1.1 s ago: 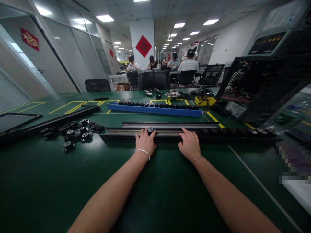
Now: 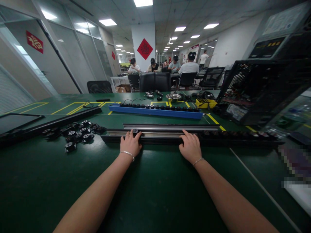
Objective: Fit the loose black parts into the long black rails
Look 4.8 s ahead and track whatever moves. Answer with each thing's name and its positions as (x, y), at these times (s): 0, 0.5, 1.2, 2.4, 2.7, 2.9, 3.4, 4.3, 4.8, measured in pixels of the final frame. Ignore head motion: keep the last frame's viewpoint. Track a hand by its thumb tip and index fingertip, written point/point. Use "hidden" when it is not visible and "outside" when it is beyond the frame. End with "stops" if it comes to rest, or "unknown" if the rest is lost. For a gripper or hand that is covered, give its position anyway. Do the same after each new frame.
small black socket module: (136, 132) (132, 133) (119, 132) (105, 132) (102, 131) (102, 131) (96, 138) hidden hidden
left hand: (140, 144)/(140, 132) (136, 144)/(136, 132) (123, 143)/(124, 132) (112, 141)/(111, 131) (110, 141)/(108, 130) (108, 141)/(105, 130) (104, 142)/(100, 136) (136, 147)/(132, 134) (138, 148)/(137, 135)

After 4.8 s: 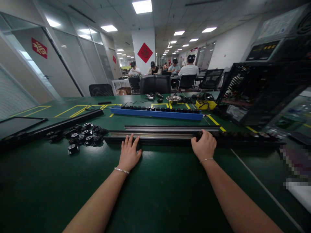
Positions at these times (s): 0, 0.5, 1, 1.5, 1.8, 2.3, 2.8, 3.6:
small black socket module: (199, 135) (196, 135) (188, 135) (187, 134) (181, 135) (173, 133) (157, 133) (135, 133)
left hand: (139, 149)/(139, 136) (139, 150)/(139, 137) (153, 152)/(158, 141) (190, 151)/(189, 136) (187, 148)/(186, 134) (178, 147)/(178, 134) (162, 146)/(162, 133) (144, 139)/(140, 133)
right hand: (196, 137)/(201, 129) (194, 138)/(196, 131) (190, 140)/(189, 132) (192, 140)/(188, 131) stops

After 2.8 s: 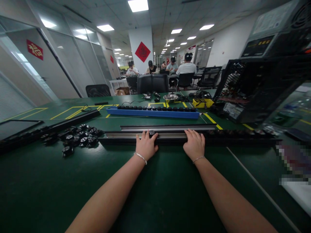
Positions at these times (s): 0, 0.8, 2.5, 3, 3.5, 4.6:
small black socket module: (152, 133) (130, 133) (91, 140) hidden hidden hidden
small black socket module: hidden hidden hidden hidden (211, 133) (194, 135)
left hand: (157, 146)/(157, 133) (139, 140)/(135, 133) (93, 136)/(93, 137) (91, 137)/(89, 133) (128, 141)/(123, 130) (128, 148)/(125, 136)
right hand: (189, 141)/(185, 131) (189, 141)/(185, 131) (189, 141)/(186, 131) (191, 140)/(187, 131) (204, 136)/(212, 128) (193, 136)/(195, 130)

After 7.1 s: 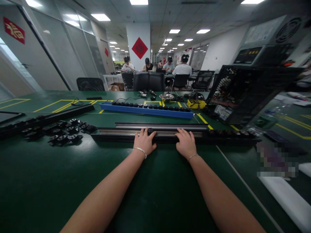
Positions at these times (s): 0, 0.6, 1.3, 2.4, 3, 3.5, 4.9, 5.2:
small black socket module: (151, 131) (145, 131) (132, 131) (117, 130) (106, 130) (98, 130) (83, 132) hidden
left hand: (156, 145)/(155, 132) (150, 143)/(149, 132) (138, 142)/(137, 131) (122, 141)/(121, 131) (112, 140)/(111, 130) (104, 140)/(104, 130) (91, 133)/(85, 128) (106, 132)/(102, 123)

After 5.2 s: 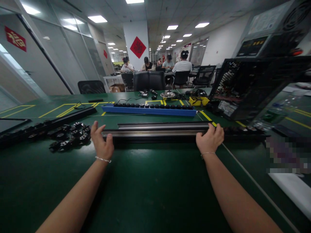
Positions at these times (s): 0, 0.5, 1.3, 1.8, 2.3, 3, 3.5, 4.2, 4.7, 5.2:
small black socket module: (207, 133) (206, 132) (201, 131) (198, 131) (187, 132) (175, 132) (175, 132) (170, 131) (162, 132) (152, 132)
left hand: (109, 134)/(104, 125) (125, 145)/(118, 134) (127, 147)/(121, 135) (127, 147)/(121, 135) (129, 147)/(125, 135) (176, 151)/(179, 138) (180, 141)/(181, 131) (173, 144)/(175, 132) (166, 144)/(167, 132) (156, 143)/(157, 132)
right hand: (201, 133)/(208, 124) (202, 133)/(210, 125) (199, 134)/(201, 127) (198, 135)/(199, 127) (188, 137)/(186, 127) (180, 138)/(177, 128) (181, 138)/(175, 128) (182, 140)/(177, 129) stops

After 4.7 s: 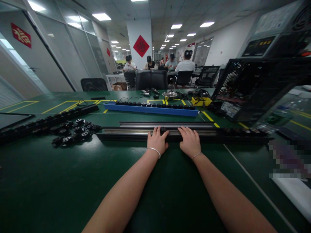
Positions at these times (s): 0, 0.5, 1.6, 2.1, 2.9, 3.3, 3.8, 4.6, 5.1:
small black socket module: (163, 131) (154, 130) (134, 130) (123, 129) (114, 129) (107, 129) (101, 130) (92, 132) hidden
left hand: (167, 143)/(168, 131) (157, 142)/(158, 131) (137, 141)/(139, 131) (126, 140)/(128, 131) (118, 140)/(119, 131) (113, 139)/(113, 131) (108, 136)/(106, 130) (95, 132)/(96, 131) (99, 132)/(95, 128)
right hand: (184, 140)/(179, 129) (184, 140)/(179, 129) (177, 136)/(178, 129) stops

